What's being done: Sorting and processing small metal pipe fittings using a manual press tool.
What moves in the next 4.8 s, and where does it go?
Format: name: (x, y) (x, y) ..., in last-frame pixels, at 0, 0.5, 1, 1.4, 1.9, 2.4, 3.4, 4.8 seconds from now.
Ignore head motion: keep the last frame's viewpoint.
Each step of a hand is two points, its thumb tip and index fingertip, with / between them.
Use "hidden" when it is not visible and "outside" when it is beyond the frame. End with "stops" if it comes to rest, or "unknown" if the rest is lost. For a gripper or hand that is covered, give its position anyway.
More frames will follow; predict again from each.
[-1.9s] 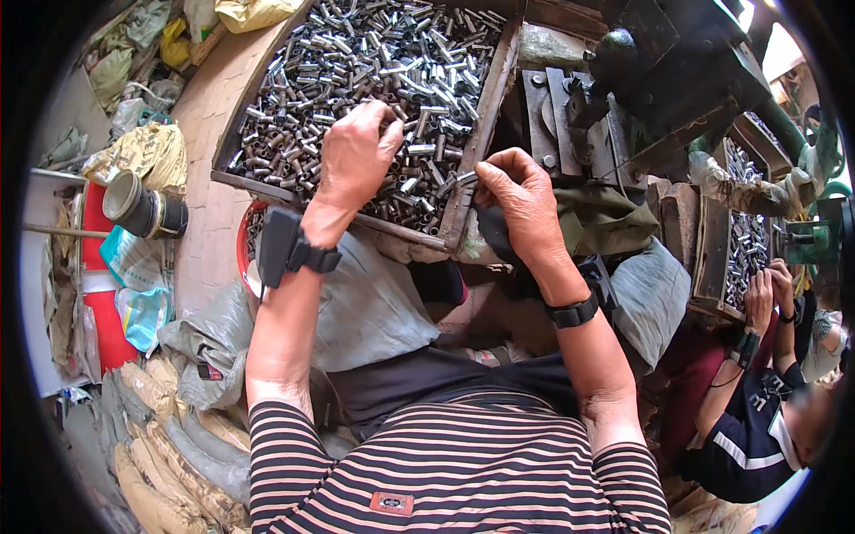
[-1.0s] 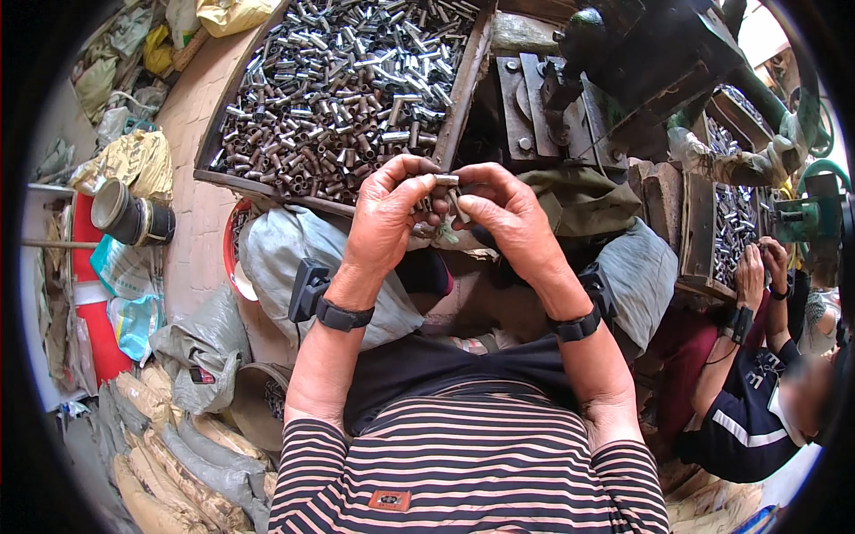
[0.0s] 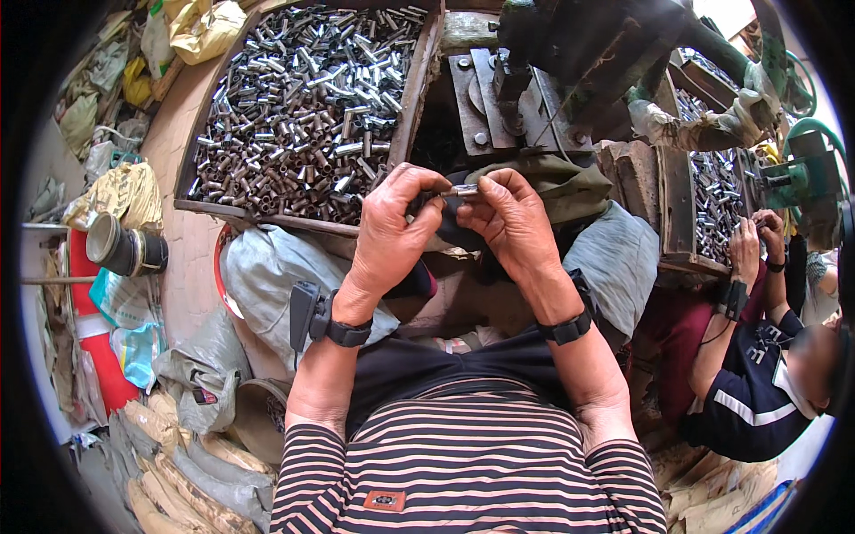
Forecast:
green press handwheel with cloth-wrapped rim: (745, 123) (745, 123) (745, 123) (745, 123) (767, 86) (774, 82) (769, 92) (765, 106)
small silver metal tube fitting: (464, 190) (480, 195) (511, 183) (482, 109) (488, 85) (486, 85) hidden hidden
handful of dark metal sleeves: (419, 203) (450, 201) (484, 205) (469, 133) (478, 106) (470, 103) (470, 93) hidden
left hand: (433, 199)/(441, 186) (466, 194)/(472, 187) (494, 179)/(496, 178) (470, 109)/(468, 109) (479, 84)/(476, 86) (473, 78)/(472, 83) (472, 70)/(470, 75) (481, 66)/(477, 78)
right hand: (487, 180)/(485, 183) (498, 195)/(507, 199) (571, 180)/(574, 178) (738, 160)/(732, 158) (739, 103)/(735, 99) (738, 79)/(737, 82) (727, 91)/(725, 94) (715, 101)/(716, 106)

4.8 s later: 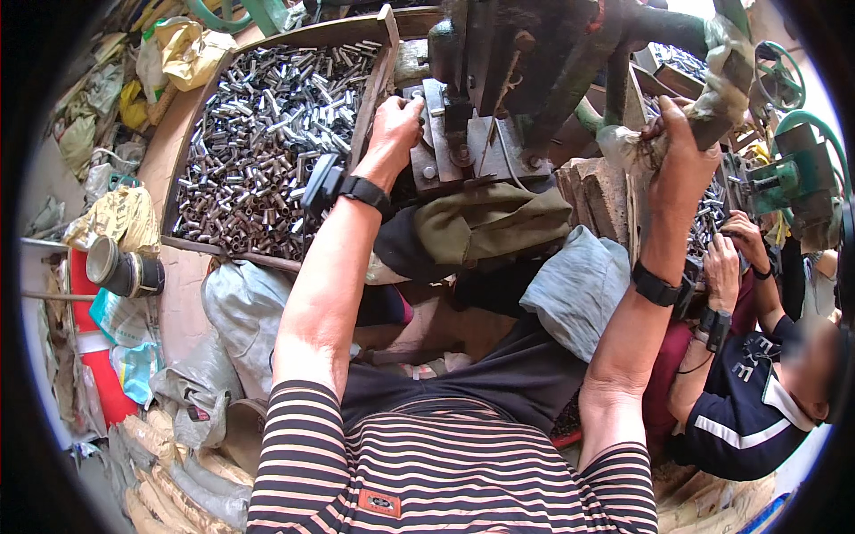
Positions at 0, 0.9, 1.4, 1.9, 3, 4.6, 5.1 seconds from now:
green press handwheel with cloth-wrapped rim: (721, 96) (728, 72) (719, 86) (727, 78) (698, 121) stops
small silver metal tube fitting: hidden hidden hidden hidden hidden (313, 184) (323, 219)
handful of metal tube fittings: hidden hidden hidden hidden hidden (273, 236) (298, 249)
left hand: (424, 96)/(422, 108) (433, 99)/(432, 109) (416, 102)/(403, 114) (427, 108)/(431, 115) (261, 191)/(259, 182) (266, 208)/(271, 210) (293, 226)/(296, 219)
right hand: (666, 100)/(668, 106) (677, 81)/(677, 89) (662, 96)/(663, 102) (677, 86)/(671, 83) (546, 171)/(552, 161) (323, 186)/(328, 176) (341, 214)/(337, 211)

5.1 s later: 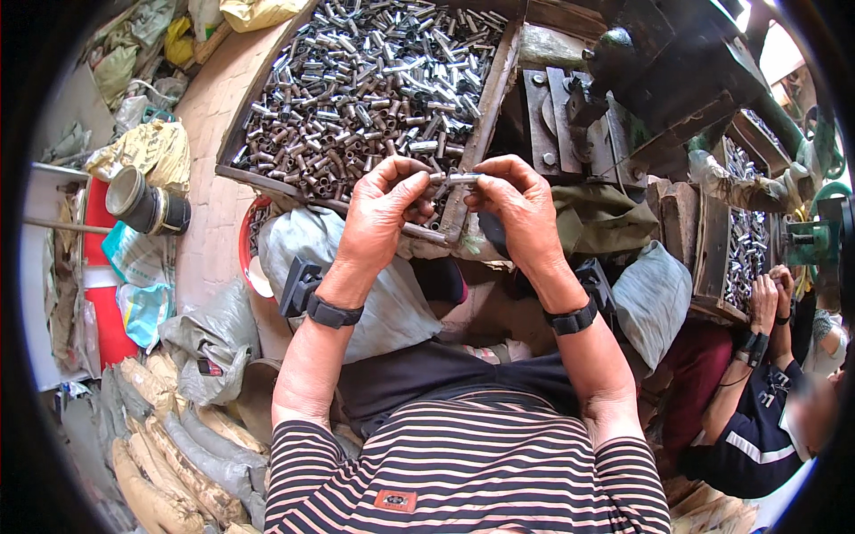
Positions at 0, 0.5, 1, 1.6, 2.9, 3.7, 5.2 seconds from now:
small silver metal tube fitting: (458, 178) (462, 188) (447, 214) hidden hidden hidden hidden
handful of metal tube fittings: (421, 203) (430, 211) (433, 233) (375, 203) hidden (370, 158) (394, 181)
left hand: (422, 177)/(425, 170) (433, 182)/(437, 178) (422, 204)/(442, 198) (354, 165)/(378, 173) (384, 121)/(372, 118) (380, 129)/(378, 130) (412, 175)/(416, 166)
right hand: (481, 177)/(475, 173) (484, 195)/(483, 185) (468, 219)/(458, 209) (430, 154)/(436, 144) (428, 149)/(430, 138) (446, 126)/(443, 113) (469, 169)/(465, 169)

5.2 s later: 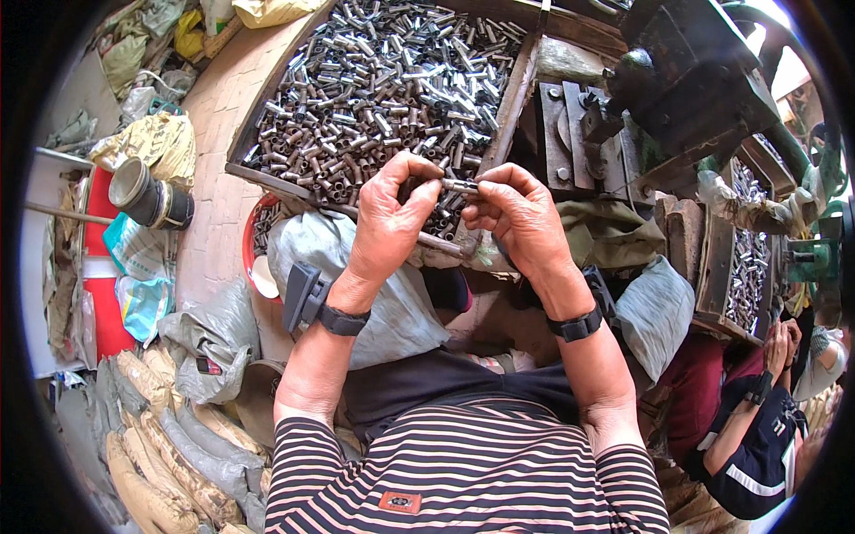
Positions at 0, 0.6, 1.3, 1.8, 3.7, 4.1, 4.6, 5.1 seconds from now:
handful of metal tube fittings: (413, 190) (440, 256) (437, 258) (426, 262) (333, 222) (344, 226) (363, 223) (401, 218)
small silver metal tube fitting: (460, 186) (459, 250) (450, 242) (436, 249) hidden hidden hidden hidden
small silver metal tube fitting: hidden hidden hidden hidden hidden hidden (402, 186) (421, 194)
left hand: (431, 184)/(435, 176) (459, 256)/(464, 239) (432, 233)/(448, 222) (420, 237)/(440, 230) (330, 191)/(335, 191) (345, 205)/(350, 195) (363, 196)/(368, 191) (400, 194)/(403, 187)
right hand: (488, 182)/(484, 181) (475, 253)/(476, 252) (467, 246)/(470, 245) (454, 248)/(454, 248) (400, 187)/(395, 171) (401, 188)/(390, 160) (414, 178)/(420, 149) (434, 185)/(427, 188)

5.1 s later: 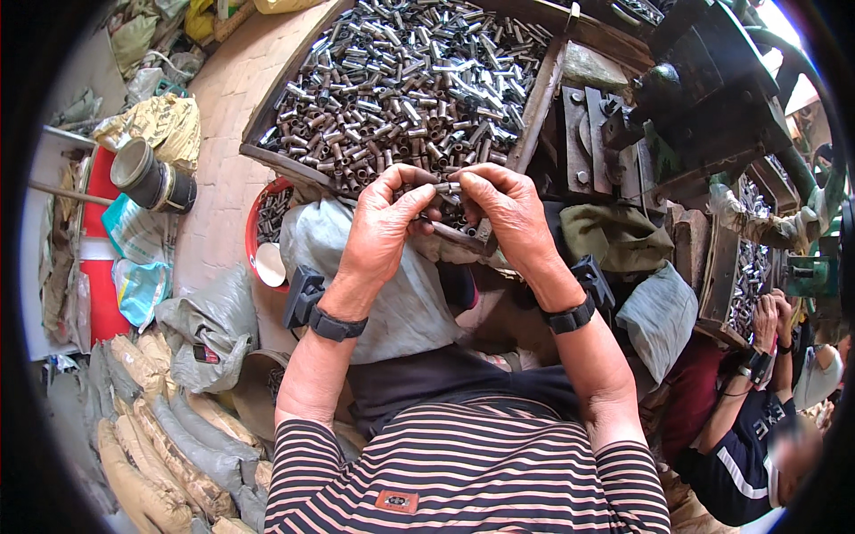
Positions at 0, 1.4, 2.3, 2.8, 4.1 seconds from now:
handful of metal tube fittings: (426, 211) (433, 213) hidden hidden (545, 231)
left hand: (427, 186)/(429, 180) (439, 195)/(445, 187) (370, 124)/(371, 126) (381, 131)/(375, 117) (558, 219)/(561, 209)
right hand: (462, 180)/(453, 183) (462, 194)/(457, 187) (418, 119)/(411, 100) (445, 124)/(447, 110) (592, 228)/(593, 220)

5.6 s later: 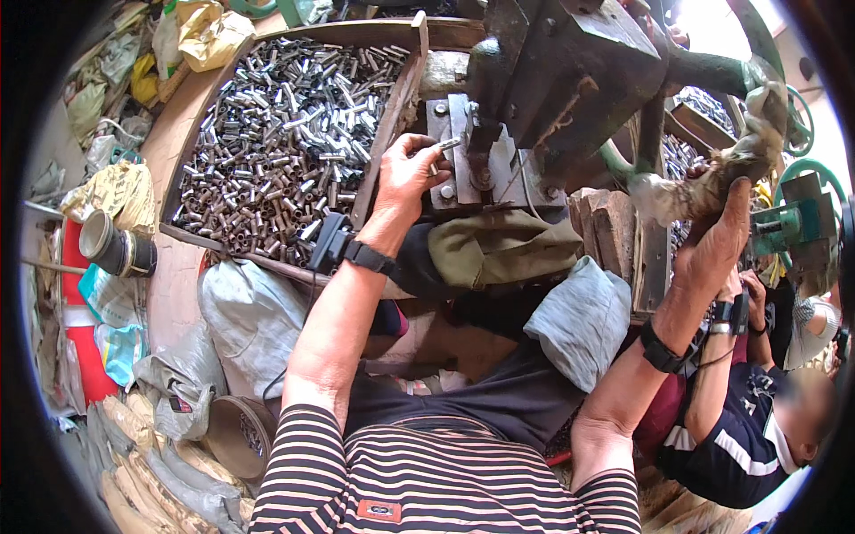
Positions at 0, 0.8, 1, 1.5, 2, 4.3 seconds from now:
green press handwheel with cloth-wrapped rim: (753, 150) (759, 128) (753, 142) (752, 146) (753, 142) (759, 133)
handful of metal tube fittings: (436, 166) (453, 146) (455, 150) (445, 139) stops
small silver metal tube fitting: (449, 144) (460, 130) hidden hidden hidden hidden
left hand: (439, 146)/(438, 145) (453, 123)/(453, 127) (457, 125)/(461, 129) (444, 115)/(445, 119) stops
right hand: (742, 181)/(726, 161) (713, 135)/(715, 140) (703, 143)/(704, 149) (704, 150)/(703, 153) (702, 146)/(702, 152) (713, 137)/(708, 144)

